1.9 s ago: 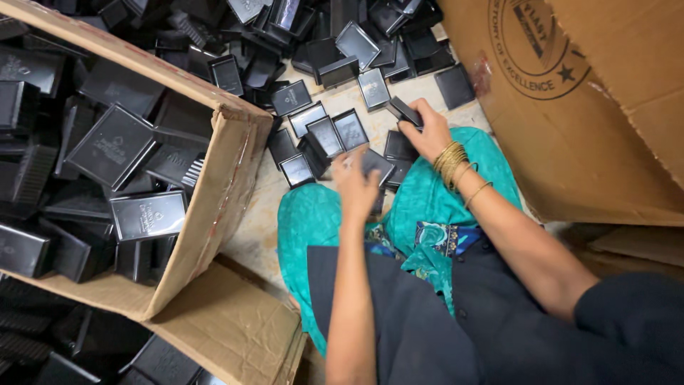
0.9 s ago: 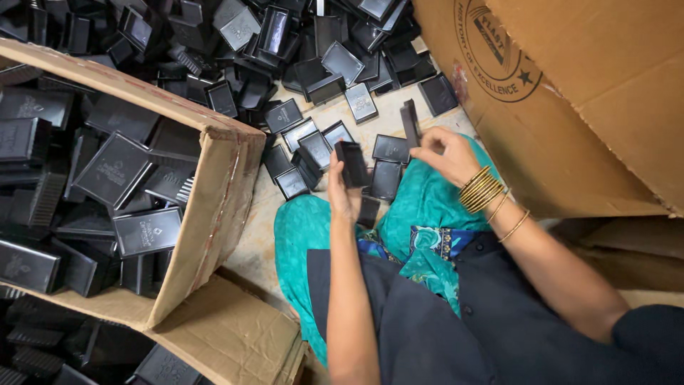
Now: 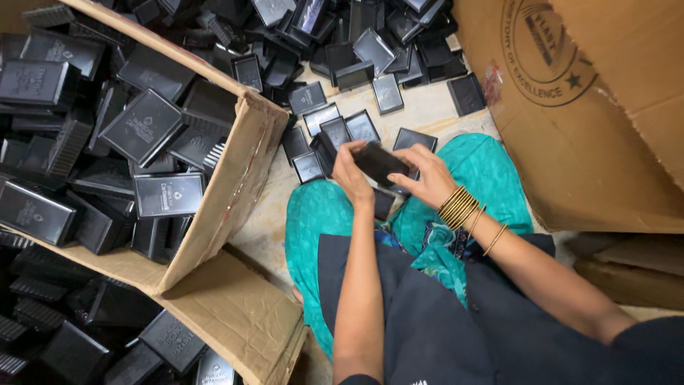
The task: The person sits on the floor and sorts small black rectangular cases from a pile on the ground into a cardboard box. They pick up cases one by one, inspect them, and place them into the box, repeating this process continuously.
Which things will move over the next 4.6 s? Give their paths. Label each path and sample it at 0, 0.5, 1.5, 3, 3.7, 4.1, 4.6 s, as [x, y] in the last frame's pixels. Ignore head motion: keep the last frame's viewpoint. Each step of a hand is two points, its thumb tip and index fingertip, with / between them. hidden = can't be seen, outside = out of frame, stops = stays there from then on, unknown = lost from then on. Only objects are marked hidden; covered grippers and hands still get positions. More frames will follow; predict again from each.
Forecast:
black plastic case: [379, 164] [365, 166] [186, 173] stops
black plastic case: hidden hidden [345, 154] [365, 149] [365, 181] [326, 162] [118, 72]
left hand: [344, 146]/[361, 140] [310, 168]/[337, 155] [329, 146]/[336, 131] [339, 143]/[351, 121] [322, 155]/[351, 171] [291, 187]/[316, 162] [268, 202]/[276, 183]
right hand: [391, 179]/[395, 150] [373, 183]/[370, 161] [376, 134]/[370, 136] [366, 175]/[374, 132] [376, 198]/[376, 176] [350, 167]/[342, 142] [291, 180]/[281, 171]

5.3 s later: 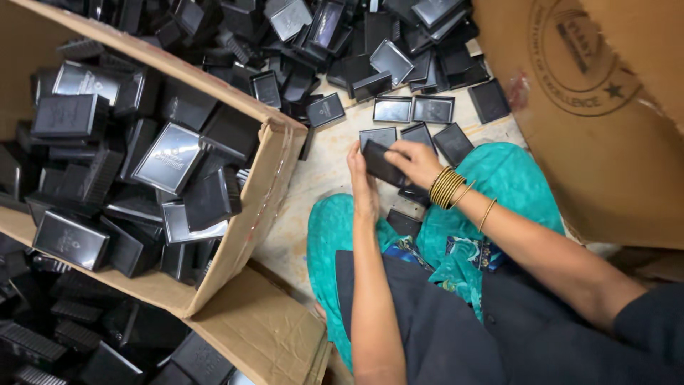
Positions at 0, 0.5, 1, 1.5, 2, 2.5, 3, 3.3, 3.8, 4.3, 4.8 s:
black plastic case: [383, 161] [288, 212] [170, 274] stops
black plastic case: hidden [336, 191] [337, 193] [374, 189] [389, 183] [397, 185] [390, 214] [411, 159] hidden hidden hidden
black plastic case lid: [453, 142] [453, 142] [446, 138] [431, 124] hidden hidden hidden hidden hidden hidden hidden
black plastic case: hidden hidden hidden [425, 167] [425, 167] [425, 167] [425, 167] [425, 167] [425, 167] [385, 157] [366, 184]
left hand: [350, 158]/[354, 143] [353, 188]/[326, 168] [355, 188]/[331, 172] [345, 182]/[358, 160] [361, 175]/[367, 154] [364, 178]/[372, 153] [344, 193]/[365, 205] [313, 194]/[346, 168] [317, 192]/[340, 179] [350, 173]/[356, 168] [356, 171]/[345, 166]
right hand: [387, 158]/[389, 158] [427, 203]/[424, 175] [444, 151]/[456, 130] [418, 148]/[437, 114] [392, 207]/[394, 160] [395, 214]/[392, 153] [400, 231]/[401, 208] [426, 169]/[432, 154] [460, 121]/[452, 114] [398, 183]/[397, 172] [464, 123]/[478, 98]

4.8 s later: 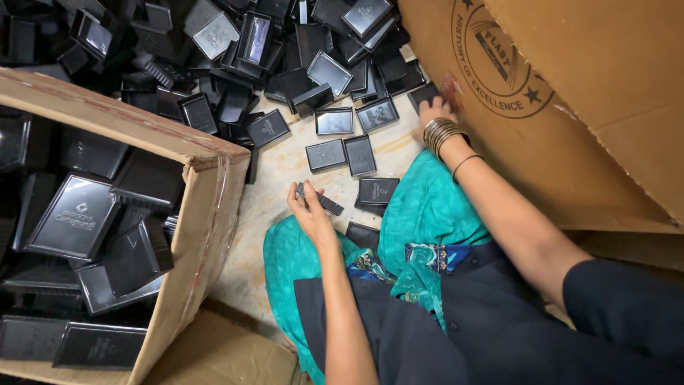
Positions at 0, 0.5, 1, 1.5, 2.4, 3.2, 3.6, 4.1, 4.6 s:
black plastic case: [321, 200] [318, 202] [334, 202] [328, 200] [342, 198] outside hidden hidden hidden
black plastic case lid: [425, 97] [425, 151] [388, 180] [370, 167] hidden hidden hidden hidden hidden
black plastic case lid: hidden hidden hidden hidden hidden hidden [364, 245] [353, 203] [364, 207]
left hand: [308, 188]/[296, 183] [297, 193]/[302, 179] [310, 188]/[320, 172] [300, 191]/[315, 171] [308, 192]/[325, 173] [260, 226]/[277, 197] [259, 229]/[275, 206] [268, 219]/[285, 203] [291, 197]/[282, 196]
right hand: [409, 127]/[419, 101] [444, 132]/[435, 140] [414, 214]/[424, 194] [371, 189]/[380, 167] [351, 217]/[349, 167] [576, 17]/outside [370, 208]/[361, 200] [357, 218]/[349, 207] [330, 179]/[316, 153]

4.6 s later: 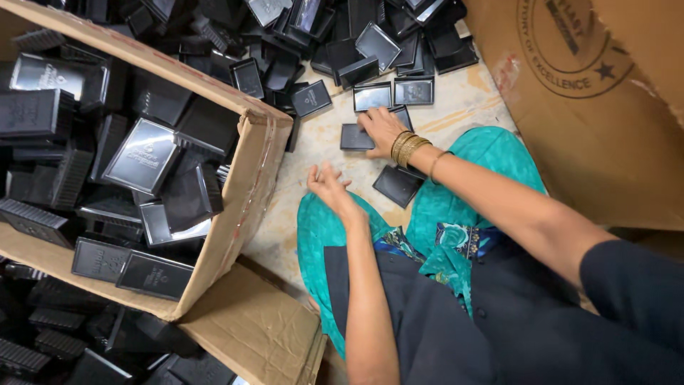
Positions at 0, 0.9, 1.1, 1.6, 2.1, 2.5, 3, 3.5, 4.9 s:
black plastic case: hidden [327, 173] [329, 171] [333, 169] [341, 168] [358, 164] [367, 182] [364, 161] [40, 101]
black plastic case lid: [397, 185] [383, 196] [383, 191] [380, 167] [375, 158] hidden hidden hidden hidden
black plastic case: [400, 118] [400, 118] [400, 118] [400, 118] [400, 118] [400, 118] [400, 118] [400, 118] [377, 126]
left hand: [326, 167]/[317, 167] [312, 173]/[306, 155] [314, 170]/[308, 152] [314, 171]/[315, 151] [321, 166]/[326, 146] [338, 159]/[344, 139] [318, 176]/[343, 170] [293, 193]/[319, 170] [344, 156]/[344, 154]
right hand: [365, 154]/[354, 126] [382, 186]/[380, 167] [386, 204]/[382, 170] [384, 194]/[385, 165] [377, 177]/[382, 141] [365, 182]/[364, 140] [379, 198]/[380, 176] [399, 180]/[407, 163] [373, 144]/[381, 119]

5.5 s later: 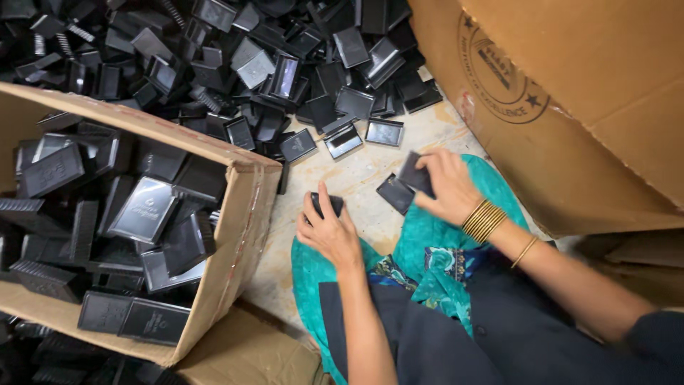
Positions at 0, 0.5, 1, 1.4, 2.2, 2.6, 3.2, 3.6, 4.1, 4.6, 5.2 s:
black plastic case: [326, 205] [355, 210] [367, 202] [370, 220] hidden hidden hidden hidden hidden hidden hidden
black plastic case lid: [419, 174] [377, 188] hidden hidden hidden hidden hidden hidden hidden hidden hidden
black plastic case: hidden hidden hidden hidden hidden hidden hidden hidden [357, 198] [348, 218] [334, 247]
left hand: [346, 207]/[325, 190] [326, 205]/[339, 181] [337, 200]/[350, 176] [316, 211]/[345, 214] [295, 216]/[319, 197] [323, 200]/[343, 191] [337, 205]/[349, 202] [348, 192]/[337, 189] [339, 193]/[327, 186] [326, 196]/[335, 173] [353, 267]/[327, 236]
right hand: [422, 200]/[423, 172] [386, 209]/[384, 168] [368, 224]/[367, 180] [380, 233]/[375, 210] outside [353, 187]/[341, 169] unknown

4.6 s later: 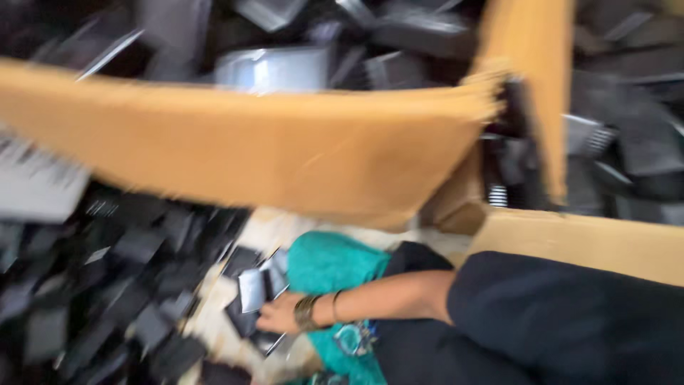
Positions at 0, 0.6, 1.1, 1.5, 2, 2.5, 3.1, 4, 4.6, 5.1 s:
black plastic case: [263, 367] outside [243, 374] [251, 380] [253, 370] [252, 372] [250, 376] [259, 369] [295, 367] [320, 291]
black plastic case lid: hidden hidden [296, 276] [268, 306] hidden hidden hidden hidden hidden hidden
left hand: [218, 381]/[215, 346] outside [257, 370]/[216, 379] outside/[224, 371] outside/[226, 364] outside/[217, 369] outside/[222, 365] outside/[231, 376] [245, 378]/[268, 369] [243, 376]/[241, 365]
right hand: [273, 328]/[264, 324] [285, 317]/[284, 311] [299, 273]/[288, 264] [287, 320]/[272, 293] outside/[234, 350] outside/[233, 351] outside/[235, 353] outside/[246, 347] [290, 381]/[279, 370] [335, 299]/[301, 290]

